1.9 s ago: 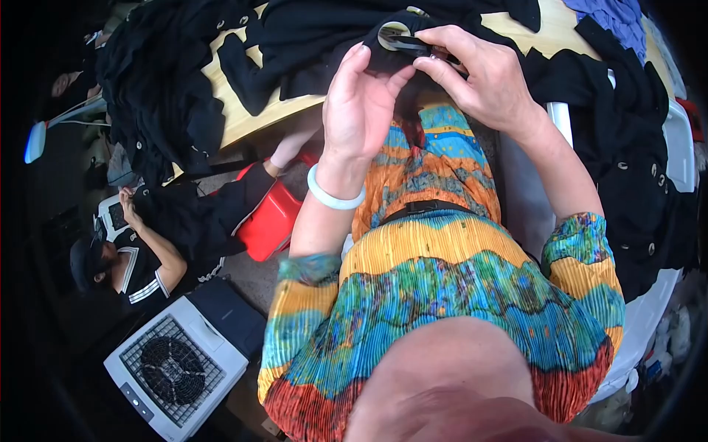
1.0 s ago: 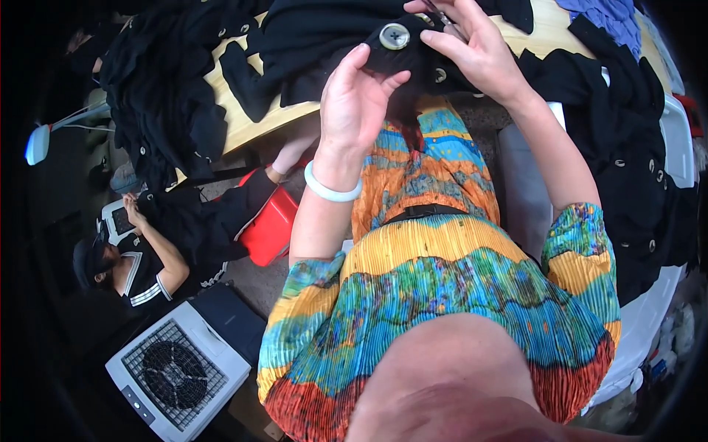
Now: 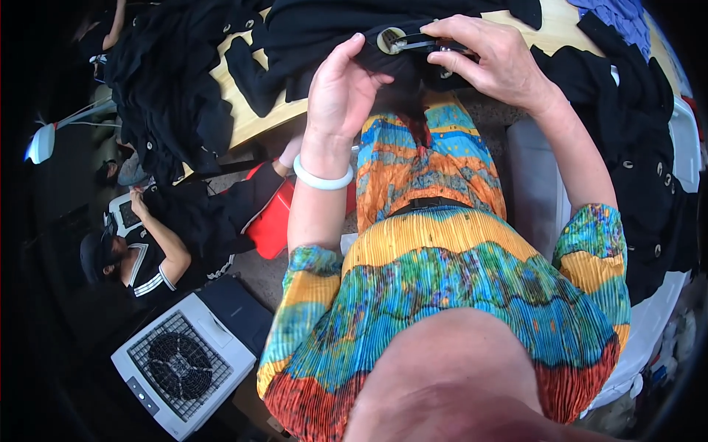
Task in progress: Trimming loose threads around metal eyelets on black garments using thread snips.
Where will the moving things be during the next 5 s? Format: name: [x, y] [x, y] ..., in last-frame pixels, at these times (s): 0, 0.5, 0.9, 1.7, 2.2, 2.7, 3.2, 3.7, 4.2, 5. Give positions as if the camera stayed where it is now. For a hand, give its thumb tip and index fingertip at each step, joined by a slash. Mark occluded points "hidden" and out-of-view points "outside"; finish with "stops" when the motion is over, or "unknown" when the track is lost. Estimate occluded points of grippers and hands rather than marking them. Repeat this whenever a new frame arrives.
metal thread snips: [431, 43] [434, 47] [435, 41] [441, 23] [441, 22] [443, 35] [450, 33] [451, 32] [452, 34] [472, 8]
black buttoned garment: [354, 28] [353, 33] [354, 31] [362, 17] [365, 15] [369, 3] [374, 0] outside outside [392, 20]
left hand: [353, 36]/[376, 33] [360, 40]/[382, 36] [368, 39]/[391, 38] [410, 48]/[406, 20] [409, 39]/[410, 41] [400, 16]/[404, 20] [417, 21]/[423, 24] [403, 19]/[408, 20] [409, 22]/[410, 25] [337, 30]/[336, 15]
right hand: [441, 55]/[432, 29] [439, 61]/[434, 36] [438, 55]/[433, 31] [435, 43]/[423, 13] [438, 42]/[424, 13] [455, 41]/[440, 43] [456, 31]/[444, 42] [458, 31]/[441, 41] [454, 31]/[440, 40] [458, 17]/outside

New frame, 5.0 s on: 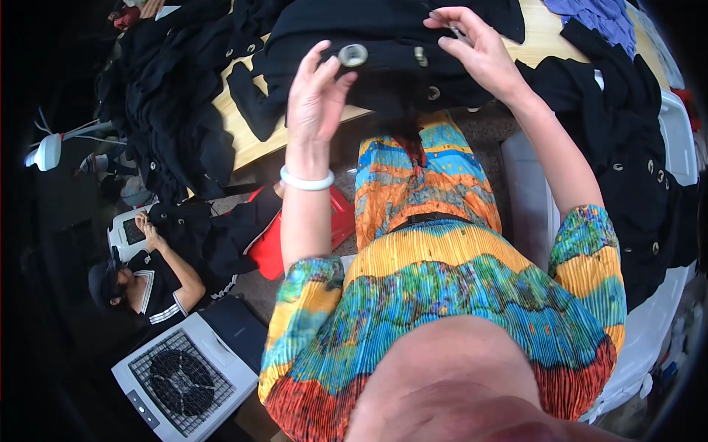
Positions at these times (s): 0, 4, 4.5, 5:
black buttoned garment: [382, 46] outside stops
left hand: [331, 59]/[329, 44] [151, 207]/[136, 160] [159, 236]/[136, 179] [115, 311]/[68, 253]

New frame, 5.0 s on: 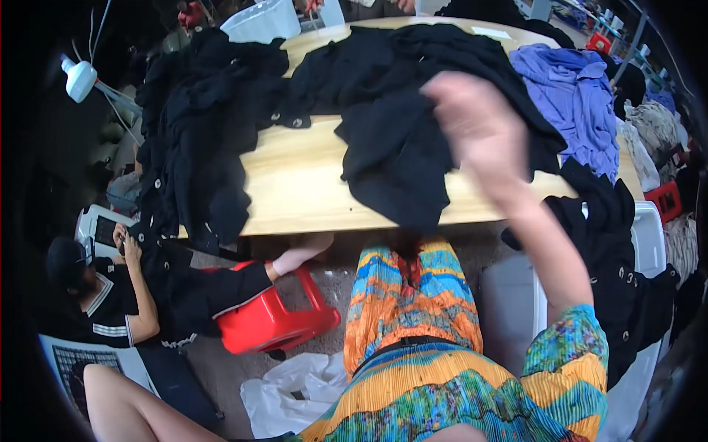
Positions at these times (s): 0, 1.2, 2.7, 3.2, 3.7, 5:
metal thread snips: hidden [411, 149] [422, 175] [417, 155] [432, 159] hidden
black buttoned garment: hidden [110, 63] [240, 43] [203, 50] hidden [299, 129]
right hand: [470, 140]/[458, 118] [421, 149]/[406, 134] [425, 168]/[417, 158] [423, 150]/[414, 138] [421, 153]/[416, 142] [425, 301]/[430, 305]

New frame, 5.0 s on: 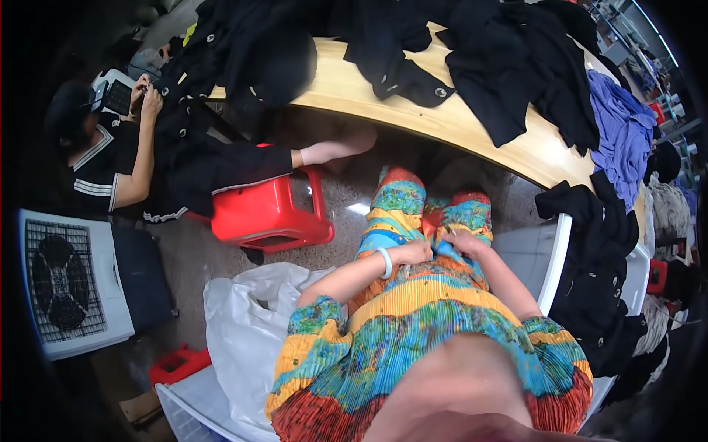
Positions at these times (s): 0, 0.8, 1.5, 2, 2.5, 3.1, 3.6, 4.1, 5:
metal thread snips: hidden hidden [520, 158] [522, 135] outside outside hidden hidden hidden
black buttoned garment: [382, 39] [382, 39] [382, 39] [382, 39] [382, 39] [367, 18] outside outside [511, 103]
black buttoned garment: hidden hidden hidden [269, 11] [269, 11] [269, 11] outside outside outside
left hand: [430, 253]/[425, 252] [423, 272]/[418, 276] [446, 229]/[445, 230] [441, 214]/[442, 216] outside [310, 1]/outside outside outside unknown
right hand: [440, 236]/[443, 243] [543, 159]/[542, 152] [522, 156]/[517, 142] [522, 132]/[520, 124] outside/[392, 2] outside unknown

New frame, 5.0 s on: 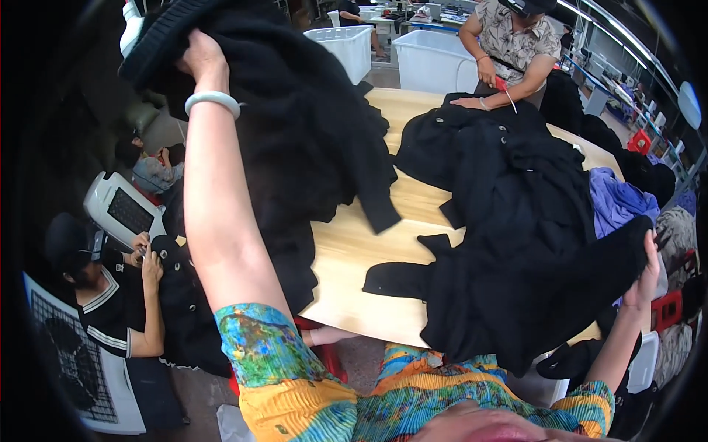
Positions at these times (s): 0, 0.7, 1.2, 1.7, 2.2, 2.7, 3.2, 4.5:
metal thread snips: hidden hidden hidden [675, 250] [585, 276] [628, 303] [542, 297] [549, 290]
black buttoned garment: [514, 293] [521, 291] [517, 300] [556, 285] [473, 287] [535, 291] [472, 304] [478, 307]
black buttoned garment: [293, 116] [326, 177] stops
left hand: [192, 26]/[189, 40] [459, 235]/[447, 233] [536, 272]/[525, 259] [527, 198]/[538, 210] [511, 295]/[518, 276] [523, 295]/[527, 298] [490, 291]/[500, 293] [514, 323]/[514, 299]
right hand: [648, 236]/[644, 224] [568, 167]/[566, 175] [664, 162]/[661, 168] [694, 208]/[690, 209] [584, 266]/[576, 245] [640, 280]/[638, 270] [530, 306]/[524, 278] [536, 303]/[532, 294]

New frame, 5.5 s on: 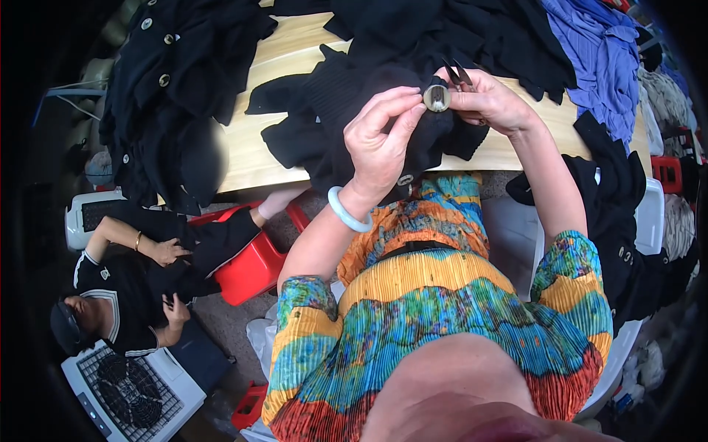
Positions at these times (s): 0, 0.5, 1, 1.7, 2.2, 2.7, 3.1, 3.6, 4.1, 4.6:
metal thread snips: [459, 77] [449, 75] [442, 99] [483, 69] [511, 50] [537, 58] [500, 47] [475, 106] [471, 93] [473, 96]
black buttoned garment: [371, 110] [377, 115] [382, 111] [387, 111] [399, 101] [413, 103] [408, 99] [389, 107] stops
left hand: [420, 108]/[419, 98] [401, 87]/[404, 91] [413, 82]/[415, 86] [395, 89]/[396, 92] [408, 108]/[410, 104] [447, 113]/[447, 86] [439, 110]/[430, 79] [427, 107]/[424, 91] [437, 120]/[437, 102] [429, 112]/[431, 109]
right hand: [443, 98]/[434, 93] [449, 83]/[455, 69] [454, 103]/[444, 115] [459, 93]/[451, 86] [489, 51]/[486, 29] [519, 33]/[512, 27] [488, 51]/[487, 33] [459, 119]/[441, 82] [456, 112]/[446, 82] [459, 109]/[453, 77]

